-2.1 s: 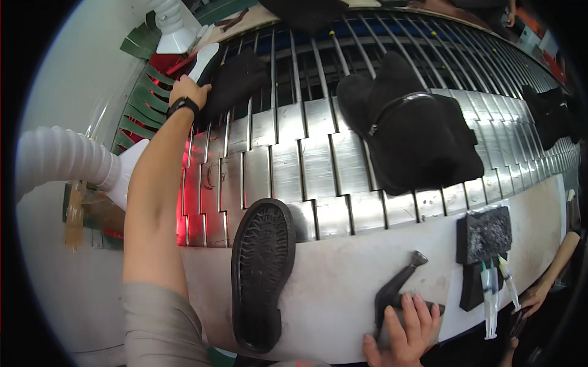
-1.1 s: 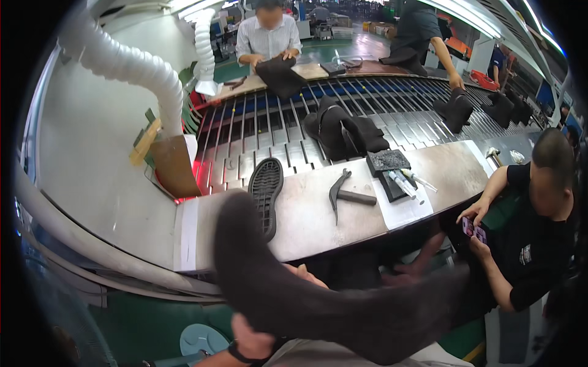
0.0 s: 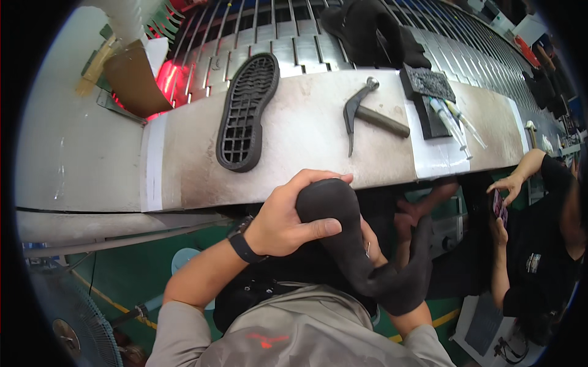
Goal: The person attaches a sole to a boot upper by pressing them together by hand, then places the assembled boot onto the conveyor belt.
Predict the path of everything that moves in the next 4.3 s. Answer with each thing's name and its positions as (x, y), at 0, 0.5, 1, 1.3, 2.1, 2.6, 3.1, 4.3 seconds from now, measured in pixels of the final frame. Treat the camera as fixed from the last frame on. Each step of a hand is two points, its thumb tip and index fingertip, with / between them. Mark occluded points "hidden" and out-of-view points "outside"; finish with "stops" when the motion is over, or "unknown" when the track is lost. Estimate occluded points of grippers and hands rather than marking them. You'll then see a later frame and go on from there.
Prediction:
black suede boot upper: (363, 257) (351, 250) (357, 247) (350, 253) (287, 286) (274, 287) (276, 288) (283, 277)
black rubber sole: (246, 110) (237, 115) (247, 214) (250, 216) (248, 214) (257, 212) (258, 211) (261, 191)
left hand: (337, 224)/(337, 169) (222, 57)/(229, 57) (195, 188)/(240, 155) (181, 175)/(240, 158) (187, 304)/(257, 168) (232, 303)/(255, 183) (237, 297)/(258, 181) (249, 254)/(259, 158)
right hand: (369, 208)/(337, 214) (347, 214)/(315, 227) (361, 218)/(318, 231) (365, 219)/(313, 230) (340, 246)/(289, 233) (362, 238)/(304, 224) (358, 234)/(300, 219) (359, 224)/(296, 212)

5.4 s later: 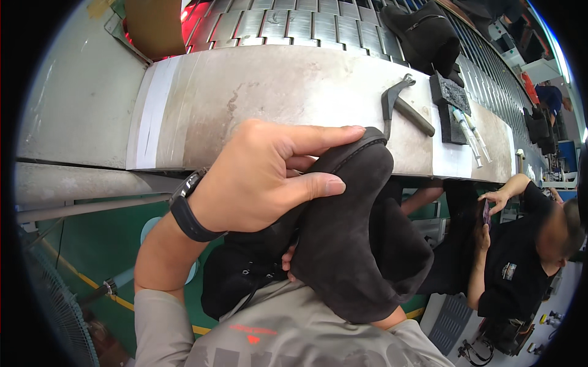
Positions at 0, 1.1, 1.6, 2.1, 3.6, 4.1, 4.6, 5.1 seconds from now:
black suede boot upper: (354, 248) (364, 246) (364, 249) (270, 142) (295, 108) (288, 115) (289, 108) (278, 104)
black rubber sole: (308, 188) (322, 198) (328, 186) (356, 45) (370, 35) (353, 34) (347, 35) (333, 32)
left hand: (332, 180)/(351, 128) (331, 202)/(344, 149) (335, 216)/(337, 157) (335, 77)/(300, 4) (340, 75)/(296, 2) (326, 71)/(294, 6) (325, 69)/(290, 7) (310, 64)/(278, 4)
right hand: (443, 205)/(361, 179) (410, 202)/(341, 197) (398, 194)/(350, 184) (302, 115)/(330, 87) outside (334, 19)/outside (332, 19)/outside outside

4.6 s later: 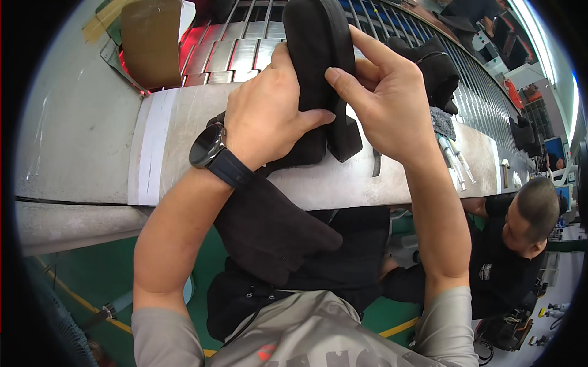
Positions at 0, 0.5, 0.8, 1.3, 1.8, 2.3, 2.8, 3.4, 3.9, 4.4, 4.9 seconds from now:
black suede boot upper: (289, 154) (279, 150) (274, 156) (263, 184) (260, 184) (227, 163) (235, 88) (248, 89) (244, 91) (230, 90) (248, 94)
black rubber sole: (344, 83) (331, 79) (333, 82) (327, 143) (322, 148) (287, 168) (345, 90) (344, 102) (339, 101) (323, 85) (337, 91)
left hand: (321, 113)/(289, 48) (307, 108)/(277, 45) (311, 118)/(275, 47) (315, 136)/(308, 104) (315, 143)/(300, 109) (232, 203)/(230, 153) (315, 58)/(277, 12) (320, 51)/(285, 26) (301, 38)/(262, 24) (284, 37)/(250, 28) (295, 46)/(272, 6)
right hand: (331, 70)/(339, 26) (323, 28)/(328, 8) outside (331, 44)/(302, 43) (294, 64)/(291, 52) (295, 60)/(293, 89) (411, 17)/(351, 7) (405, 35)/(363, 25) (317, 109)/(321, 98) (300, 120)/(328, 86) (402, 23)/(372, 6)

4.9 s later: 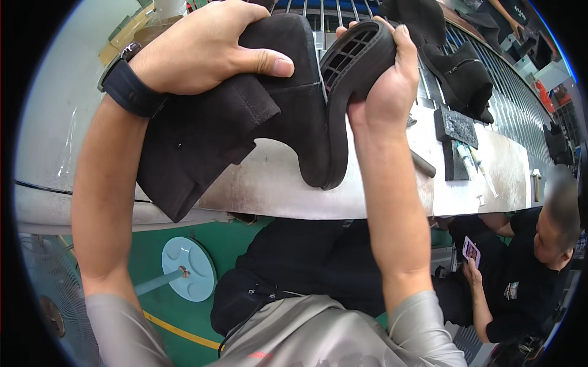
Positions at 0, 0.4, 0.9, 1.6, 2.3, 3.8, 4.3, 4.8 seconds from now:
black suede boot upper: (253, 110) (249, 109) (253, 118) (252, 158) (285, 163) (309, 288) (309, 282) (248, 159)
black rubber sole: (342, 101) (340, 92) (347, 94) (369, 124) (385, 131) (393, 269) (388, 253) (315, 163)
left hand: (289, 63)/(269, 25) (290, 62)/(265, 27) (298, 71)/(261, 36) (321, 139)/(277, 72) (346, 112)/(303, 51) (342, 305)/(350, 290) (363, 313)/(373, 299) (263, 206)/(262, 184)
right hand: (401, 24)/(367, 11) (376, 4)/outside (357, 1)/(336, 0) (388, 41)/(363, 29) (393, 29)/(367, 29) (413, 304)/(419, 292) (406, 303)/(418, 295) (309, 233)/(298, 200)

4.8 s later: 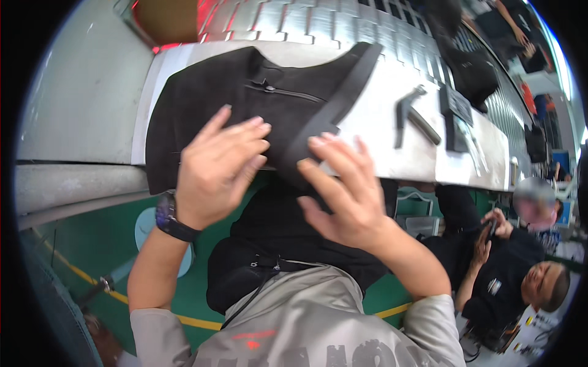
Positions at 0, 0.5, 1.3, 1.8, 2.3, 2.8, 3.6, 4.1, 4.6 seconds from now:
black suede boot upper: (253, 106) (262, 121) (266, 115) (269, 115) (269, 114) (270, 116) (250, 105) (280, 136) (305, 149)
black rubber sole: (331, 115) (345, 132) (344, 123) (343, 128) (345, 117) (349, 112) (336, 98) (356, 137) (362, 138)
left hand: (265, 161)/(266, 135) (330, 196)/(296, 135) (328, 185)/(299, 144) (327, 177)/(314, 130) (324, 179)/(324, 145) (328, 180)/(330, 147) (322, 149)/(315, 93) (356, 100)/(311, 87) (367, 110)/(331, 89)
right hand: (315, 193)/(313, 153) (353, 154)/(327, 125) (361, 130)/(342, 101) (355, 123)/(350, 113) (364, 124)/(346, 62) (365, 119)/(345, 65) (379, 41)/(388, 41) (364, 116)/(356, 140) (372, 110)/(365, 125)

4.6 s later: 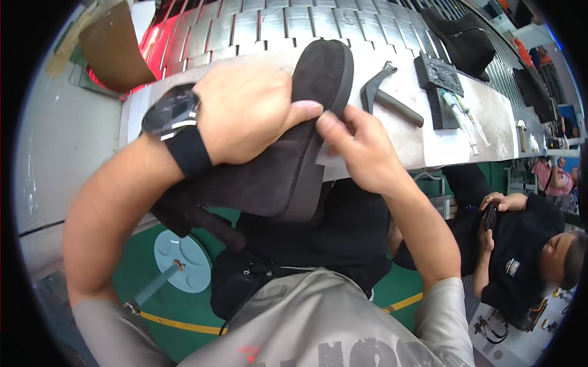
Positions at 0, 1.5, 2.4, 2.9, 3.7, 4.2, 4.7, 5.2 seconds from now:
black suede boot upper: (257, 170) (254, 213) (286, 179) (289, 211) (388, 224) (335, 240) (345, 238) (360, 222)
black rubber sole: (322, 142) (432, 173) (395, 170) (362, 182) (296, 219) (331, 176) (334, 168) (293, 217)
left hand: (314, 111)/(270, 97) (277, 176)/(299, 94) (332, 236)/(338, 189) (318, 273)/(327, 258) (406, 327)/(400, 311) (309, 166)/(338, 65) (321, 132)/(316, 105) (329, 84)/(329, 121)
right hand: (326, 107)/(330, 122) (487, 170)/(424, 56) (368, 235)/(413, 152) (352, 266)/(372, 229) (359, 259)/(374, 198) (320, 218)/(333, 189) (320, 235)/(333, 197) (342, 262)/(350, 230)

